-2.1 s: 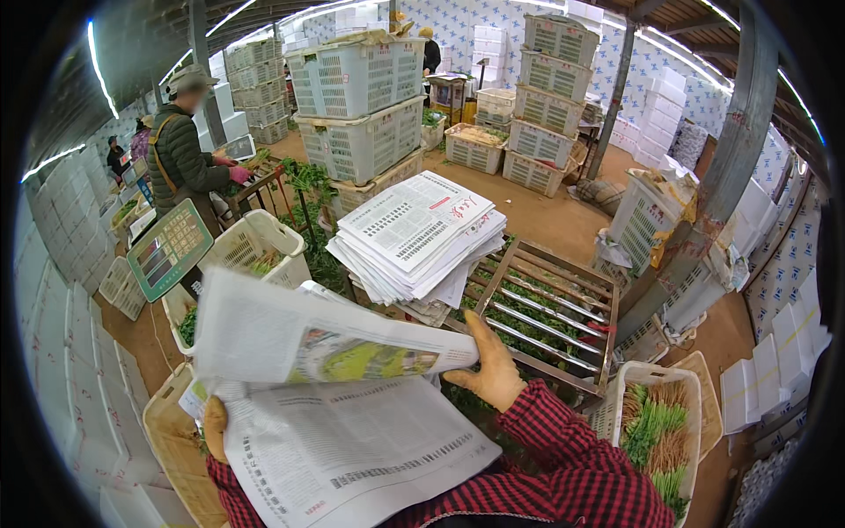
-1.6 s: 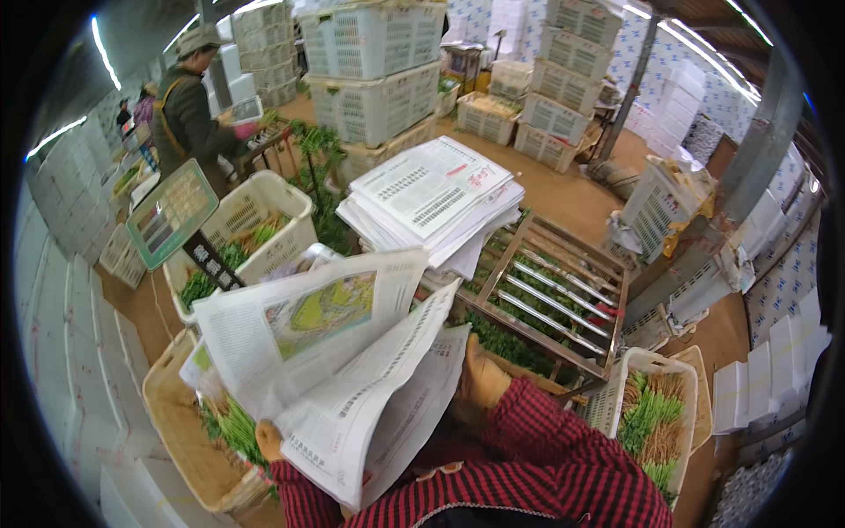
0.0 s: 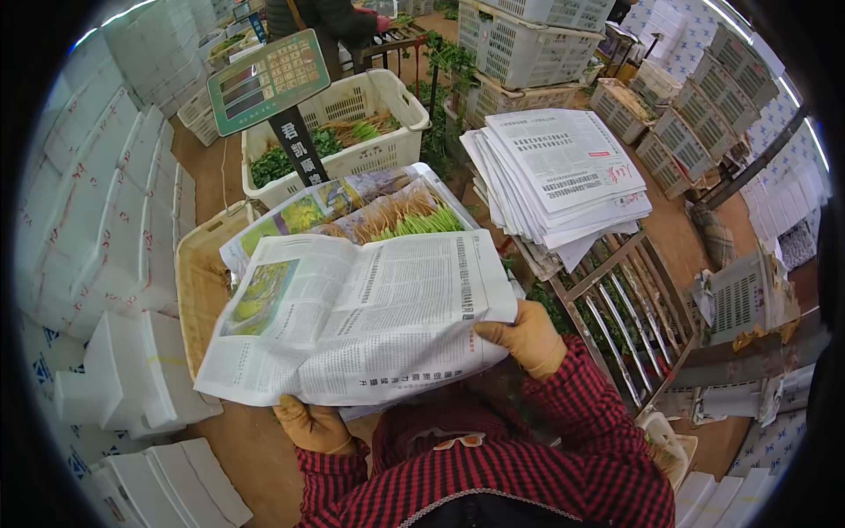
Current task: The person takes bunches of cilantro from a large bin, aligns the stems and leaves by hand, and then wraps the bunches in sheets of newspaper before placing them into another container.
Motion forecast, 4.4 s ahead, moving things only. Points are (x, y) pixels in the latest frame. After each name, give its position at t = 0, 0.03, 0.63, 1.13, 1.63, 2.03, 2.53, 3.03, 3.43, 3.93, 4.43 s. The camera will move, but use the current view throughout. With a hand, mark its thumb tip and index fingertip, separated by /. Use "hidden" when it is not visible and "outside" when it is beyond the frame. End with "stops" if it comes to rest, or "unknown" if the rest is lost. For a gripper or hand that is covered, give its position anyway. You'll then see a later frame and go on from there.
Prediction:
newspaper sheet with green landscape photo: (354, 314) (354, 316) (367, 291) (331, 260) (364, 283) (388, 264) (386, 258) (454, 256) hidden hidden hidden
newspaper sheet with orange illustration: hidden hidden (422, 176) (471, 109) (544, 163) (561, 185) (561, 185) (561, 185) (561, 185) (561, 185) hidden
left hand: (301, 387)/(305, 374) (308, 388)/(310, 374) (363, 373)/(363, 355) (340, 368)/(339, 352) (389, 368)/(393, 359) (392, 325)/(387, 292) (394, 296)/(397, 264) (439, 293)/(452, 267) (578, 510)/(591, 508) (566, 523)/(579, 522) outside/(589, 525)
right hand: (475, 328)/(468, 314) (475, 320)/(472, 306) (425, 236)/(442, 215) (593, 94)/(583, 105) (647, 239)/(639, 240) (539, 285)/(550, 252) (439, 293)/(449, 264) (556, 518)/(564, 514) outside (593, 518)/(614, 519) outside

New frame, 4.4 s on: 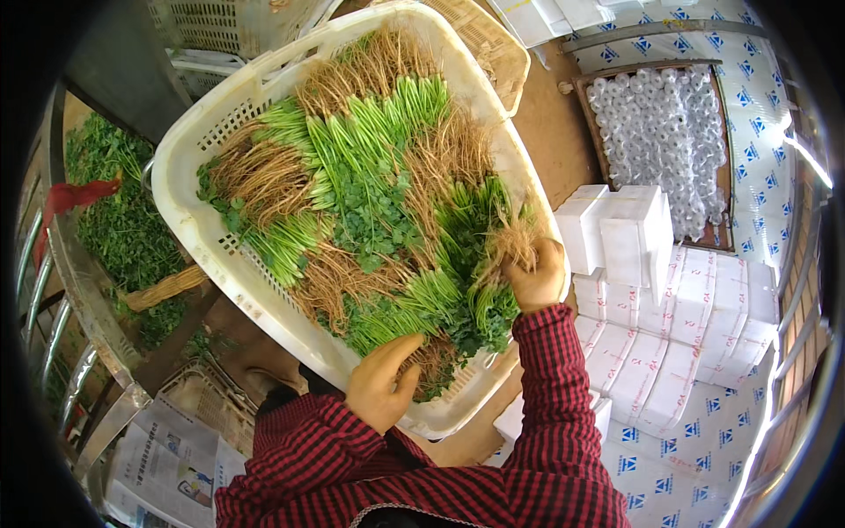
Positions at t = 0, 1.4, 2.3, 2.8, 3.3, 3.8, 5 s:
bunch of cilantro with roots: (482, 257) (527, 296) (531, 367) (528, 370) (522, 363) (517, 365) (525, 339)
left hand: (416, 368)/(419, 337) (472, 267)/(478, 247) (461, 195)/(443, 178) (458, 185)/(443, 182) (460, 198)/(458, 195) (463, 214)/(461, 213) (89, 176)/(95, 165)
right hand: (506, 260)/(523, 247) (587, 298)/(567, 298) (617, 393)/(598, 399) (615, 397)/(594, 401) (607, 394)/(589, 398) (609, 397)/(583, 405) (613, 373)/(600, 368)

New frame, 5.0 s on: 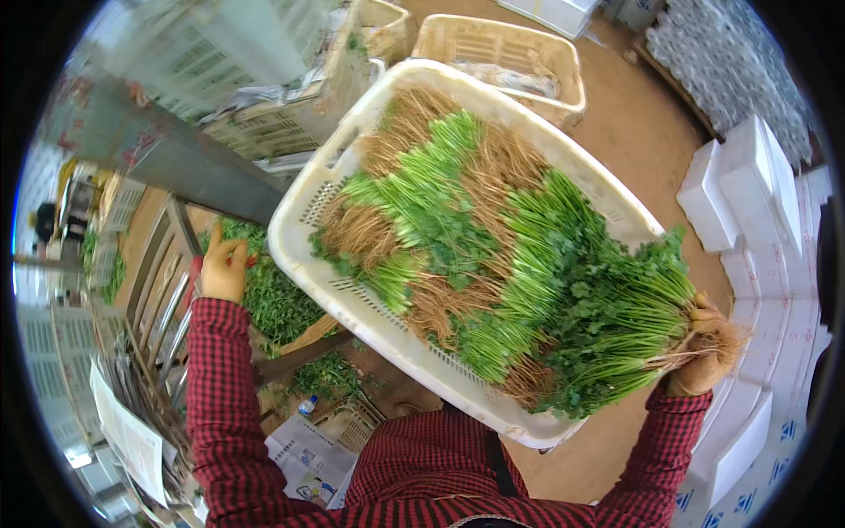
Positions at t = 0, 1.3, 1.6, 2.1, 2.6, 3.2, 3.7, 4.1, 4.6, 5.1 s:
bunch of cilantro with roots: (631, 323) (173, 399) (201, 357) (194, 358) (159, 360) (162, 364) (166, 369) (164, 370) (165, 362) (162, 356)
left hand: (231, 246)/(234, 241) (177, 410)/(147, 386) (213, 389)/(193, 379) (211, 393)/(198, 377) (180, 394)/(169, 386) (223, 396)/(201, 362) (240, 395)/(212, 361) (238, 391)/(210, 357) (238, 396)/(209, 361) (194, 380)/(171, 347)
right hand: (714, 331)/(701, 329) (151, 317)/(152, 315) (201, 278)/(204, 266) (211, 346)/(229, 285) (198, 359)/(192, 286) (204, 359)/(187, 325) (173, 339)/(175, 318) (173, 318)/(179, 314) (178, 291)/(182, 263) (220, 314)/(224, 294)

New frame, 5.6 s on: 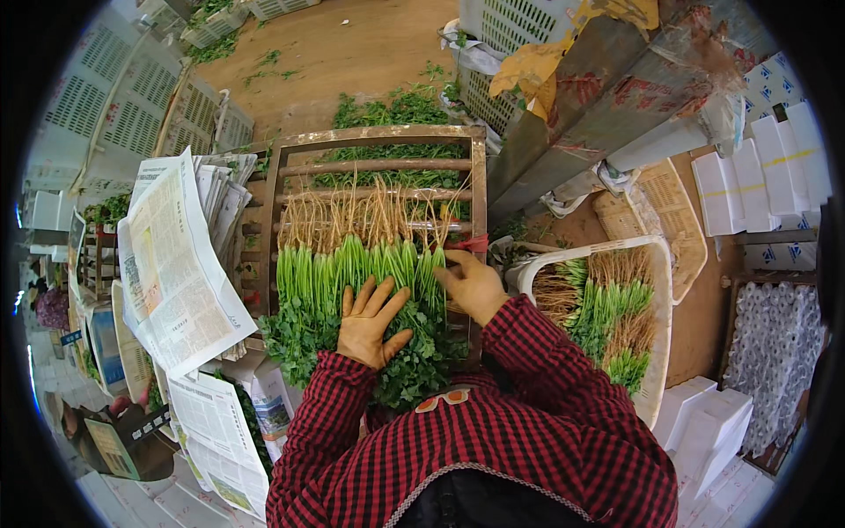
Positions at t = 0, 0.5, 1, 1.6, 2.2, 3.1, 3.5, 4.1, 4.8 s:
bunch of cilantro with roots: (367, 284) (354, 288) (348, 291) (374, 288) (374, 296) (299, 428) (176, 480) (203, 407) (197, 406)
left hand: (411, 331)/(404, 290) (411, 327)/(412, 287) (387, 338)/(377, 301) (374, 306)/(321, 281) (391, 313)/(344, 294) (337, 439)/(277, 392) (192, 485)/(153, 456) (207, 389)/(204, 364) (197, 420)/(182, 403)
right hand: (433, 271)/(444, 252) (424, 243)/(422, 233) (472, 231)/(468, 228) (376, 310)/(421, 254) (397, 314)/(420, 255) (365, 412)/(376, 351) (213, 490)/(214, 464) (238, 462)/(236, 450) (421, 428)/(415, 406)

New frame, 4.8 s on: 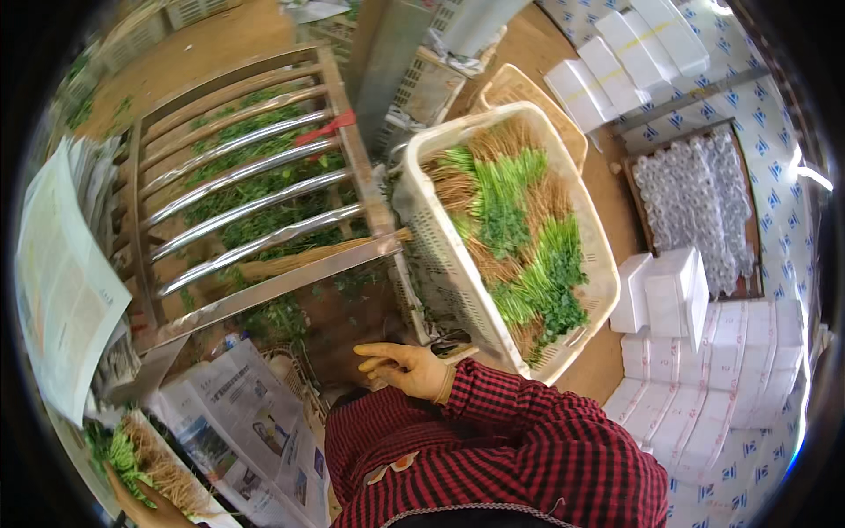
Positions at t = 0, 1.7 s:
left hand: (138, 476)/(111, 455) (508, 240)/(529, 227)
right hand: (386, 365)/(366, 340) (520, 273)/(525, 245)

